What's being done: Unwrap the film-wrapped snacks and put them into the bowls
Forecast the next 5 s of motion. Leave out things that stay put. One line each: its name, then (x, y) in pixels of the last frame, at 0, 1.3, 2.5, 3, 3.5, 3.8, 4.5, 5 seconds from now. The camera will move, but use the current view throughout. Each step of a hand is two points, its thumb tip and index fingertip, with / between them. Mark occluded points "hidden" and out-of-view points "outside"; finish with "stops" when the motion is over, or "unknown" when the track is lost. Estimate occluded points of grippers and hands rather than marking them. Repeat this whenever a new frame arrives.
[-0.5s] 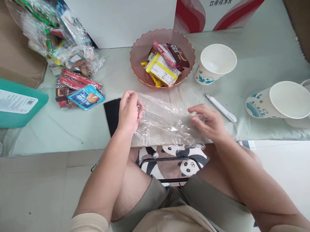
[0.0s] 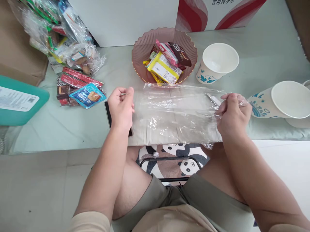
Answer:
clear plastic film sheet: (178, 115) (190, 112) (184, 104) (156, 103) (158, 110) (151, 108) (156, 107) (161, 103)
left hand: (136, 86)/(131, 95) (139, 123)/(153, 116) (147, 104)/(136, 117) (140, 100)/(128, 116) (133, 98)/(127, 115) (117, 90)/(121, 108) (123, 93)/(122, 109) (130, 97)/(127, 112)
right hand: (229, 91)/(221, 100) (249, 85)/(241, 95) (249, 90)/(198, 100) (194, 122)/(187, 118) (180, 117)/(176, 119) (190, 122)/(183, 135) (210, 109)/(187, 114) (210, 103)/(198, 94)

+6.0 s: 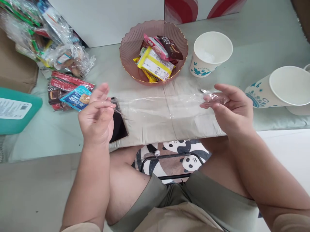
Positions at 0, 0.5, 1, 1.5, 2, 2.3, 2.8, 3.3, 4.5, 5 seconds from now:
clear plastic film sheet: (160, 104) (166, 97) (167, 103) (169, 103) (172, 101) (171, 97) (163, 102) (159, 103) (159, 128) (157, 122)
left hand: (114, 107)/(115, 106) (127, 95)/(131, 102) (129, 95)/(130, 94) (135, 100)/(139, 96) (145, 108)/(143, 103) (144, 102)/(142, 110) (136, 105)/(134, 110) (134, 112)/(134, 109) (137, 123)/(131, 114) (134, 115)/(129, 105)
right hand: (211, 105)/(215, 87) (198, 106)/(210, 78) (201, 95)/(208, 78) (202, 95)/(212, 80) (204, 92)/(209, 81) (204, 85)/(204, 76) (195, 92)/(193, 83) (185, 109)/(174, 108) (176, 122)/(167, 100) (172, 116)/(171, 111)

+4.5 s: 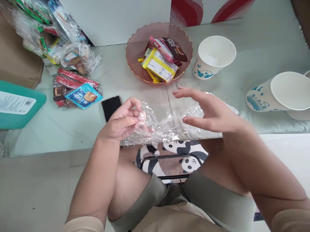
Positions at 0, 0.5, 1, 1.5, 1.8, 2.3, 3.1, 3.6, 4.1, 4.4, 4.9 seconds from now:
clear plastic film sheet: (162, 128) (161, 121) (174, 109) (179, 104) (180, 105) (178, 107) (178, 106) (174, 113) (170, 110) (168, 115) (176, 118)
left hand: (142, 121)/(136, 112) (139, 114)/(134, 104) (137, 93)/(144, 93) (145, 97)/(148, 91) (169, 113)/(154, 96) (168, 108)/(165, 104) (163, 107)/(156, 108) (163, 104)/(168, 109) (151, 96)/(155, 104) (156, 101)/(158, 107) (164, 103)/(165, 109)
right hand: (180, 121)/(171, 100) (176, 116)/(174, 111) (188, 107)/(194, 109) (182, 112)/(190, 113) (182, 114)/(191, 117) (183, 128)/(196, 132) (186, 122)/(197, 127) unknown

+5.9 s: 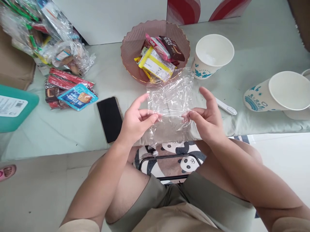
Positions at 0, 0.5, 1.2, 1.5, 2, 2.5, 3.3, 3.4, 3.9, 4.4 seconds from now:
clear plastic film sheet: (170, 106) (173, 106) (173, 118) (171, 114) (172, 122) (165, 118) (169, 131) (167, 129) (173, 124) (174, 121)
left hand: (160, 115)/(150, 95) (152, 115)/(157, 110) (165, 118)/(162, 121) (166, 113)/(161, 113) (164, 117)/(163, 112) (159, 116)/(157, 110) (166, 118)/(160, 105) (163, 113)/(158, 101) (175, 128)/(181, 115) (177, 121)/(175, 109)
right hand: (189, 112)/(196, 89) (187, 123)/(182, 110) (197, 118)/(193, 107) (176, 123)/(177, 117) (181, 116)/(178, 113) (176, 122)/(176, 120) (170, 126)/(170, 134) (169, 131)/(169, 135) (170, 132)/(169, 129) (174, 123)/(174, 118)

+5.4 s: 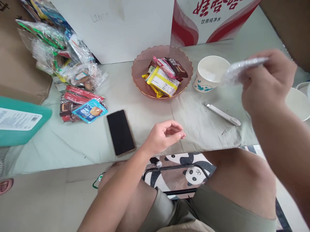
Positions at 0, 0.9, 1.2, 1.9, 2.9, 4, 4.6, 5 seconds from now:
clear plastic film sheet: (242, 70) hidden hidden hidden (210, 75) stops
film-wrapped blue and brown snack packets: (90, 111) (90, 111) (90, 111) (101, 111) (170, 119) (177, 123) stops
white utility knife: (223, 115) (223, 115) (223, 115) hidden (218, 110) (191, 144) (191, 147) (189, 147)
left hand: (185, 135)/(181, 133) (182, 134)/(177, 133) (138, 129)/(141, 136) (61, 115)/(47, 117) (176, 125)/(161, 105) (178, 131)/(175, 111) (175, 129)/(175, 111) (173, 126)/(175, 115)
right hand: (245, 69)/(239, 67) (197, 59)/(199, 69) (198, 38)/(199, 55) (103, 115)/(97, 112) (213, 115)/(214, 107) (180, 133)/(179, 139) (179, 133)/(181, 143) (178, 138)/(183, 147)

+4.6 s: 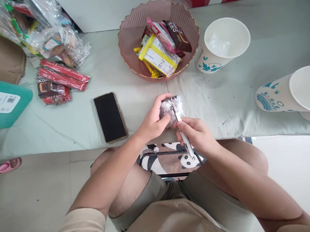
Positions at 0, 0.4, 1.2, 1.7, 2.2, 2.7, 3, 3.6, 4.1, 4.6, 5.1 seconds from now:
film-wrapped blue and brown snack packets: (171, 111) (170, 110) (158, 102) (156, 101) (169, 115) (173, 127) (174, 129) (172, 116) (159, 106) (162, 110) (171, 114)
white utility knife: (185, 137) (183, 138) (178, 140) (197, 130) (211, 107) (215, 111) stops
left hand: (169, 117)/(171, 96) (167, 113)/(170, 100) (155, 106)/(155, 91) (153, 103)/(150, 89) (168, 120)/(162, 98) (179, 132)/(178, 104) (179, 124)/(181, 113) (175, 110)/(174, 103) (154, 95)/(155, 95) (160, 99)/(159, 97) (169, 103)/(169, 99)
right hand: (172, 122)/(175, 132) (171, 127)/(176, 137) (168, 132)/(173, 142) (187, 125)/(185, 132) (196, 111)/(195, 100) (189, 124)/(185, 127) (204, 101)/(200, 112) (176, 123)/(174, 122) (180, 130)/(175, 134) (179, 130)/(185, 125) (183, 132)/(181, 134)

